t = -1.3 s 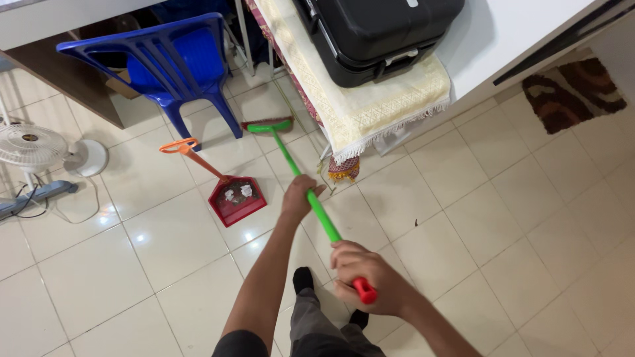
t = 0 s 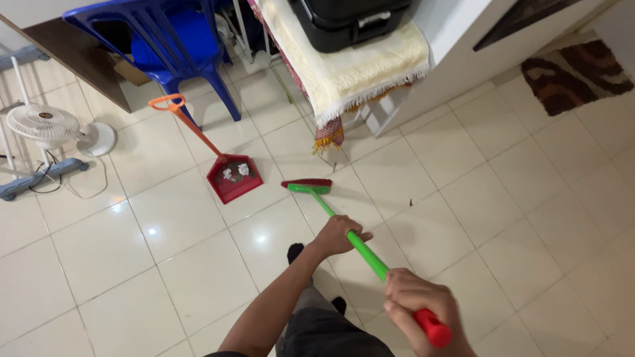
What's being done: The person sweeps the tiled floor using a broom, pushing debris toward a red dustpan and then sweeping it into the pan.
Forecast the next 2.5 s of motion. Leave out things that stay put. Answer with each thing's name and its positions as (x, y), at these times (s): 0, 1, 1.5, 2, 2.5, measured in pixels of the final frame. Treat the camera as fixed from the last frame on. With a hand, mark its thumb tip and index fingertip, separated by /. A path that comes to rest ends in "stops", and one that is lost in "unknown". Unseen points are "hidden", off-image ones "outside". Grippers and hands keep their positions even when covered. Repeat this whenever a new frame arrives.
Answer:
green broom with red bristles: (351, 236) (408, 268) (426, 272) (414, 255) (385, 258)
left hand: (372, 238)/(349, 240) (415, 263)/(400, 261) (441, 259)/(425, 260) (424, 245)/(409, 250) (401, 249)/(385, 252)
right hand: (393, 303)/(409, 318) (479, 310)/(468, 325) (551, 355)/outside (465, 305)/(455, 316) (490, 300)/(501, 328)

